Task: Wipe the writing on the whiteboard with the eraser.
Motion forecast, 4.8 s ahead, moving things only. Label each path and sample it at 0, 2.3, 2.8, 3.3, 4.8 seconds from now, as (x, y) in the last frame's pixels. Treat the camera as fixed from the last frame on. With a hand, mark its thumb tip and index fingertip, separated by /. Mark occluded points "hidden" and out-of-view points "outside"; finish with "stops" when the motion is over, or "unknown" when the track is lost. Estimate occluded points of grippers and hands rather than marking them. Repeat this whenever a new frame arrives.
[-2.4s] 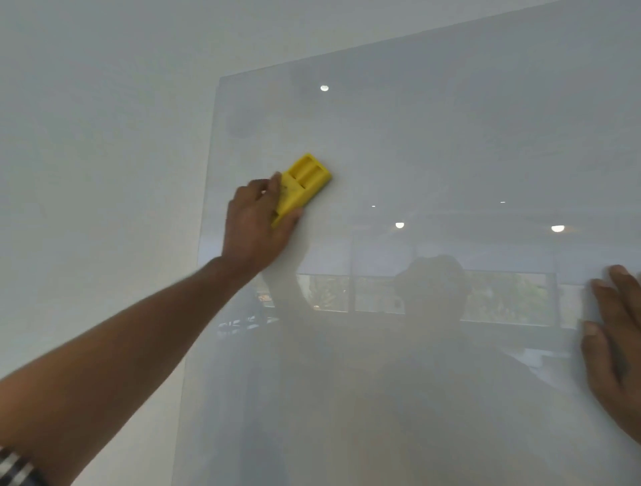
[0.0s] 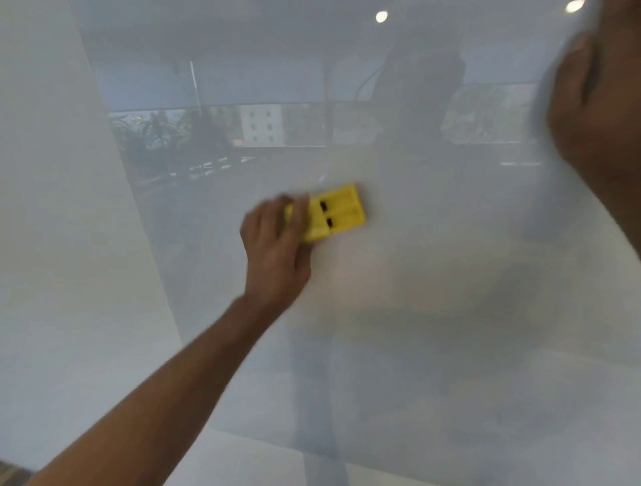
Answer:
yellow whiteboard eraser: hidden hidden hidden (490, 384) (493, 280)

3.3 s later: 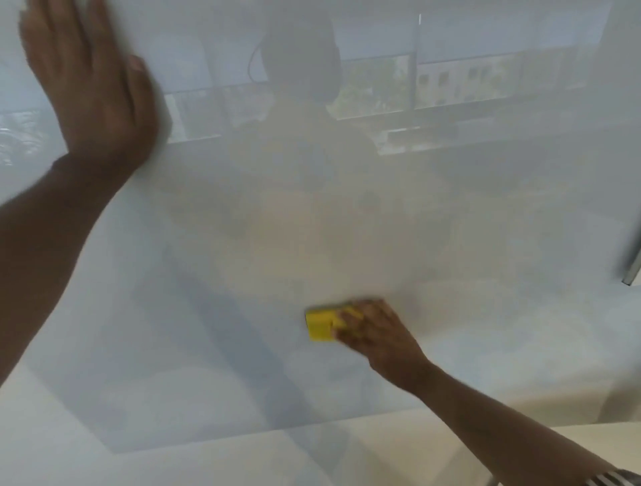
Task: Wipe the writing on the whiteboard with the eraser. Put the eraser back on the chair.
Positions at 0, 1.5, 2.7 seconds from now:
yellow whiteboard eraser: (335, 322) (305, 233) outside
left hand: (122, 55)/outside (160, 177)/(125, 126) (545, 482)/(533, 441)
right hand: (361, 324)/(338, 322) (330, 258)/(309, 237) outside

